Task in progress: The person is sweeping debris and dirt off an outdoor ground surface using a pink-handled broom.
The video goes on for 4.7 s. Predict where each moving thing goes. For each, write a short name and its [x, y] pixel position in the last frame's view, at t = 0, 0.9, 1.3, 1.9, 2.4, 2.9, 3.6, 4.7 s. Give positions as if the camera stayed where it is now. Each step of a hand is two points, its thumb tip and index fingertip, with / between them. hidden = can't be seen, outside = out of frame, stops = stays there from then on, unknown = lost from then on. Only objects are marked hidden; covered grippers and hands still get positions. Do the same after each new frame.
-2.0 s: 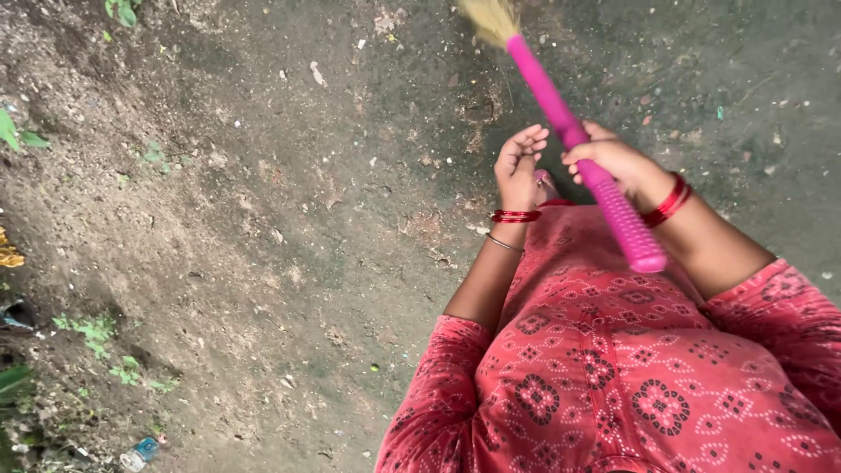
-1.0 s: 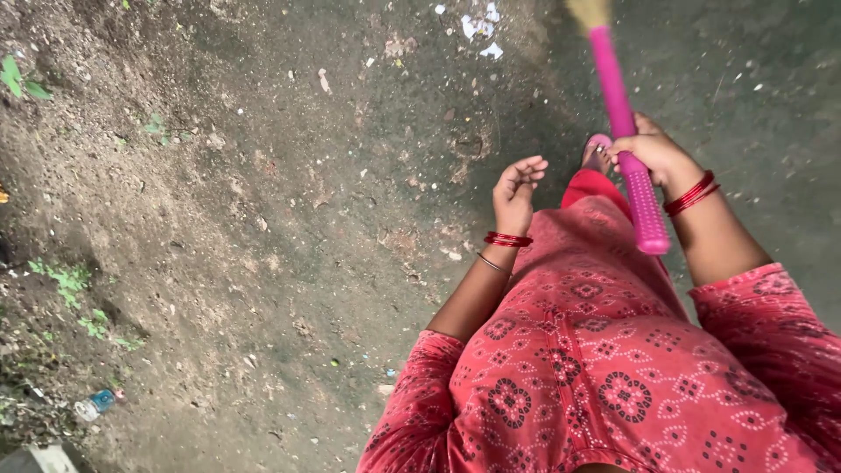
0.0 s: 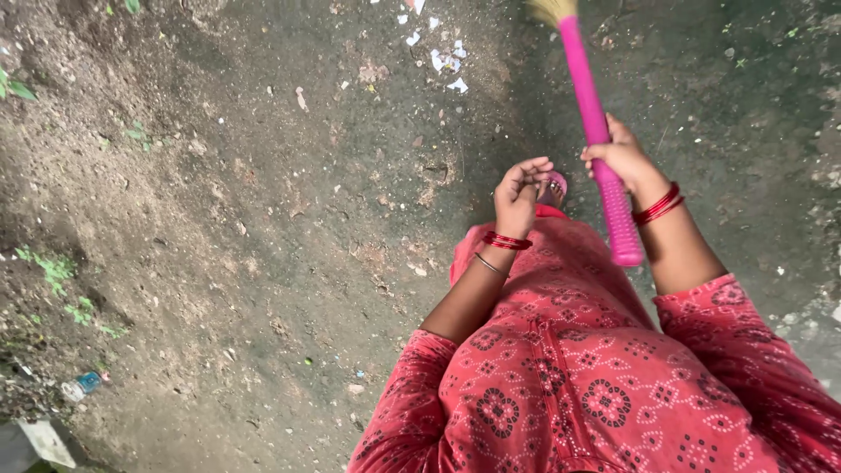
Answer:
pink-handled grass broom: [593, 113] [743, 101] [822, 59] outside outside outside outside outside
left hand: [531, 187]/[543, 160] [633, 88]/[663, 58] [691, 3]/outside outside outside outside outside outside
right hand: [588, 153]/[595, 109] [720, 131]/[747, 95] [784, 85]/[834, 36] [815, 7]/outside outside outside outside outside

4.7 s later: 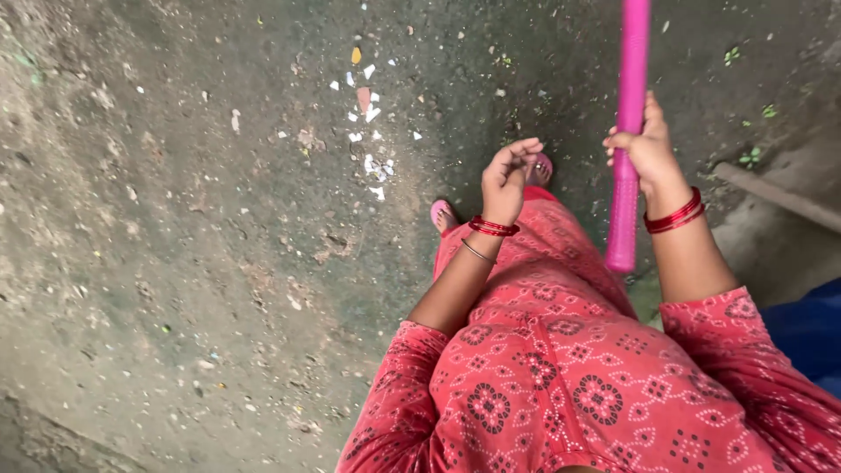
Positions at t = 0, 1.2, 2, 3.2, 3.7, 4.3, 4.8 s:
pink-handled grass broom: [631, 113] [536, 85] [497, 285] [558, 162] [540, 82] [502, 240] [471, 176]
left hand: [518, 171]/[531, 142] [480, 208]/[474, 183] [508, 304]/[488, 293] [570, 192]/[544, 182] [571, 211]/[545, 202] [545, 266]/[518, 262] [525, 265]/[498, 258]
right hand: [610, 141]/[640, 86] [531, 111]/[529, 81] [533, 286]/[509, 276] [613, 132]/[584, 143] [554, 101]/[524, 84] [536, 233]/[511, 232] [483, 190]/[462, 171]

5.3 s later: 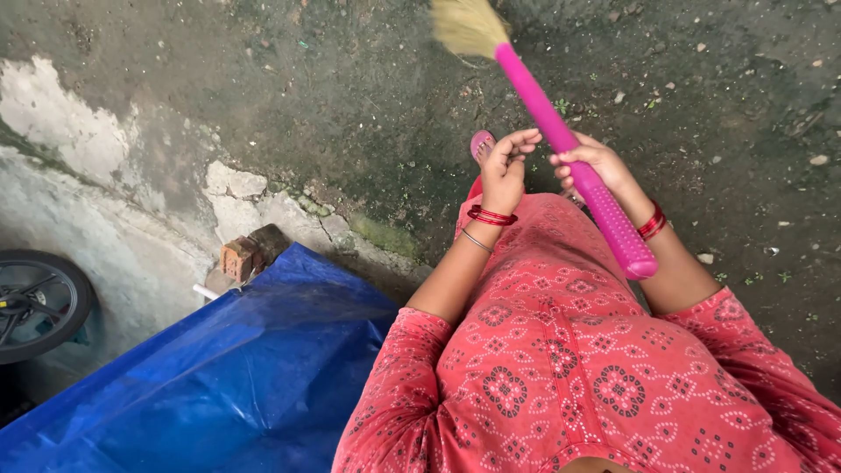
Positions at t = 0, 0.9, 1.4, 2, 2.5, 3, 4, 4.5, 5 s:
pink-handled grass broom: [551, 122] [515, 106] [599, 35] outside outside outside outside outside outside
left hand: [516, 161]/[532, 133] [502, 160]/[512, 132] [460, 132]/[469, 104] [445, 61]/[445, 27] outside outside outside outside outside
right hand: [563, 155]/[549, 128] [528, 134]/[516, 101] [577, 58]/[601, 27] [461, 2]/outside outside outside outside outside outside

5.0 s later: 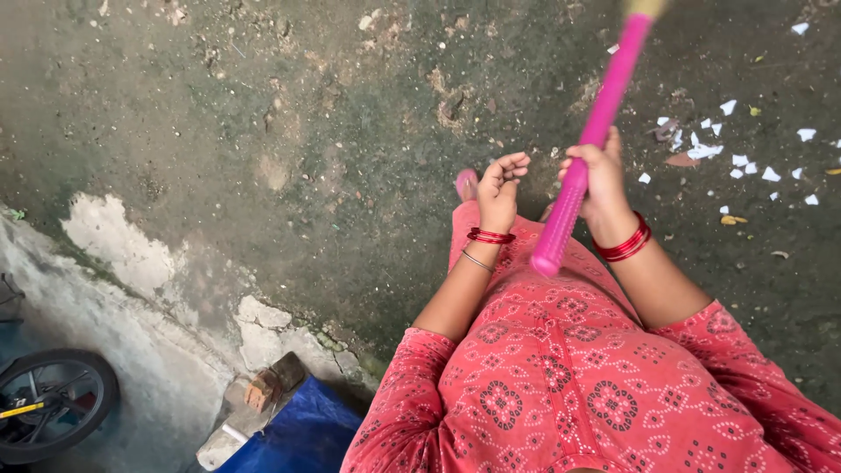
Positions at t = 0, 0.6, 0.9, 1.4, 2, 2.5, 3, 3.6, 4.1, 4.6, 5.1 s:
pink-handled grass broom: [599, 122] [601, 50] [632, 16] outside outside outside outside outside outside outside outside
left hand: [512, 182]/[520, 156] [464, 82]/[476, 53] [435, 50]/[445, 19] outside outside outside outside outside outside outside outside
right hand: [576, 148]/[601, 124] [583, 70]/[588, 74] [614, 21]/[614, 26] outside outside outside outside outside outside outside outside

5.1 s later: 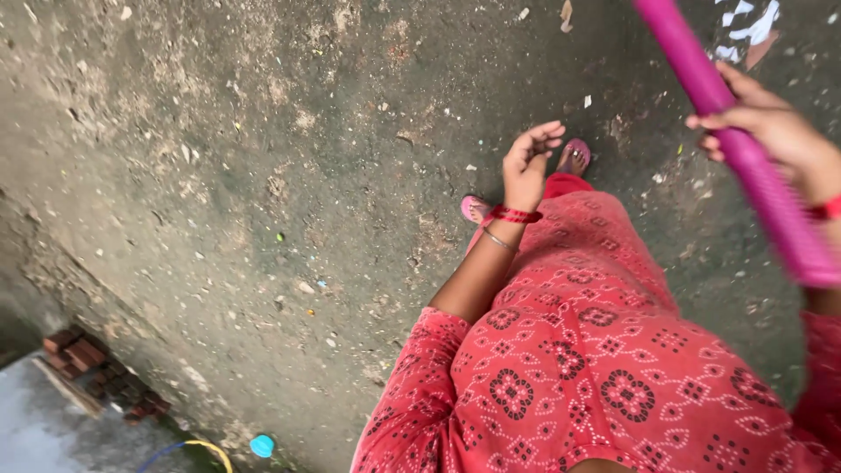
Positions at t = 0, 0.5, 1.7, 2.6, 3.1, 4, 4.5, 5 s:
pink-handled grass broom: [717, 105] [766, 128] [706, 38] outside outside outside [537, 43] outside
left hand: [543, 155]/[553, 125] [559, 162]/[576, 134] [548, 26]/outside outside outside outside outside outside
right hand: [709, 120]/[725, 59] [762, 161]/[758, 124] [698, 63]/[721, 2] outside outside outside [524, 17]/[544, 46] outside

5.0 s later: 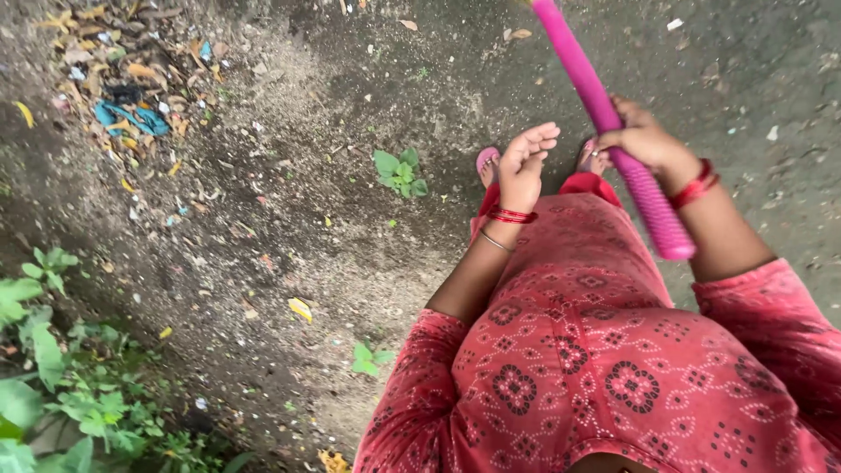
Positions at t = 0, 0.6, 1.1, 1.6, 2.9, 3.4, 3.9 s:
pink-handled grass broom: [605, 116] [573, 154] [481, 160] [632, 166] [544, 147] [629, 138] [789, 35]
left hand: [539, 156]/[548, 128] [467, 154]/[468, 128] [430, 148]/[427, 125] [516, 161]/[528, 137] [487, 154]/[496, 130] [519, 128]/[533, 103] [660, 53]/[687, 23]
right hand: [600, 141]/[607, 97] [552, 163]/[565, 149] [481, 181]/[480, 157] [610, 170]/[640, 140] [533, 171]/[551, 139] [620, 151]/[631, 100] [770, 41]/[801, 7]

